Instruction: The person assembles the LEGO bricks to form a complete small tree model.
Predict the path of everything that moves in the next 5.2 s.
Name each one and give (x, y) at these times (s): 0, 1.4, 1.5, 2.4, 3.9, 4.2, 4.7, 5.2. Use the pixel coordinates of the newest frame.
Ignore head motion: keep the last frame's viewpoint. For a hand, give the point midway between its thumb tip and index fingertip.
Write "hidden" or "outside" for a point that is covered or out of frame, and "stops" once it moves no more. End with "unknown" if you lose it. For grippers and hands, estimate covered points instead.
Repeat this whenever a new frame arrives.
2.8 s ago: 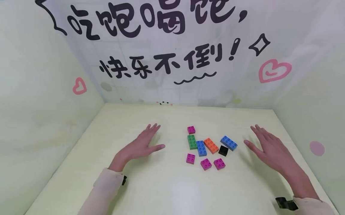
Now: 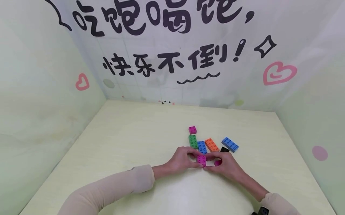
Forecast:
small magenta square brick: (218, 163) (218, 163) (218, 163) (219, 165) (201, 158) stops
right hand: (205, 163) (207, 162) (207, 162) (221, 164) (204, 160) stops

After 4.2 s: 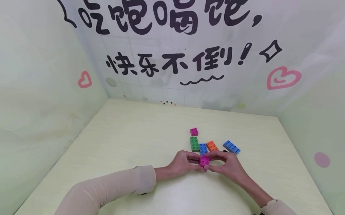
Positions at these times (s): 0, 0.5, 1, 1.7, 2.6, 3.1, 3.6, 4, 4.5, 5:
long green brick: (195, 144) (195, 144) (195, 144) (195, 144) (195, 144) (194, 142) (193, 143) (192, 146) (192, 144) (196, 153)
left hand: (205, 166) (204, 162) (204, 163) (205, 162) (194, 146) (196, 144) (194, 145) (192, 146) (191, 147) (194, 155)

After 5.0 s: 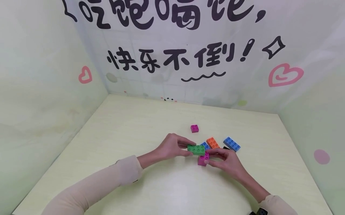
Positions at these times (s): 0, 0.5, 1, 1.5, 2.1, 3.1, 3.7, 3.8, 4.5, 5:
left hand: (195, 152) (196, 154) (196, 155) (196, 155) (201, 154) (203, 157) stops

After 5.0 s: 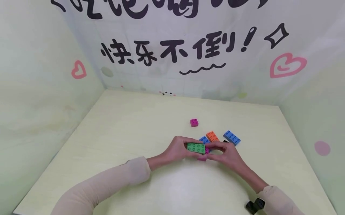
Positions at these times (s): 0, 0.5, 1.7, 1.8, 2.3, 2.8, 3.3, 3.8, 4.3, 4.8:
small magenta square brick: (202, 159) (197, 159) (193, 159) stops
small magenta square brick: (207, 151) (201, 152) (197, 152) (198, 152) (198, 153) (198, 152) (198, 151) hidden hidden hidden
long green brick: (196, 148) (191, 149) stops
long blue brick: (205, 141) (205, 141) (202, 141) (202, 142) (202, 142) (202, 144) (205, 143) (206, 150) stops
left hand: (204, 151) (198, 153) (195, 153) (195, 153) (195, 153) (195, 153) (195, 153) (195, 153) (198, 154) (202, 154)
right hand: (206, 152) (211, 145) (207, 146) (207, 147) (203, 148) (205, 147) (209, 145) (211, 150) (209, 152) (208, 154)

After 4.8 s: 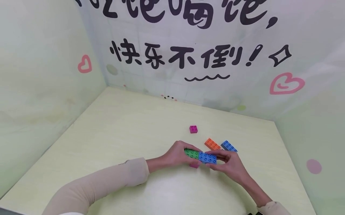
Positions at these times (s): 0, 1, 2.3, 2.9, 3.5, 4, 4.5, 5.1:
right hand: (208, 160) (208, 160) (207, 159) (207, 159) (207, 158) (217, 148) (220, 142) (215, 146)

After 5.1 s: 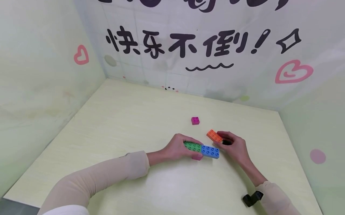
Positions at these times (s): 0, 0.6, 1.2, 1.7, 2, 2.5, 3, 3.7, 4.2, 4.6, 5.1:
long green brick: (193, 147) (193, 147) (193, 147) (191, 147) (189, 146) (187, 145) stops
long orange brick: (215, 137) (214, 136) (215, 135) (207, 143) (204, 146) (200, 147) (200, 147) (200, 146) (202, 145) (200, 145) (199, 145)
right hand: (218, 139) (218, 138) (220, 137) (214, 145) (210, 148) (205, 149) (204, 149) (205, 148) (207, 147) (205, 147) (203, 148)

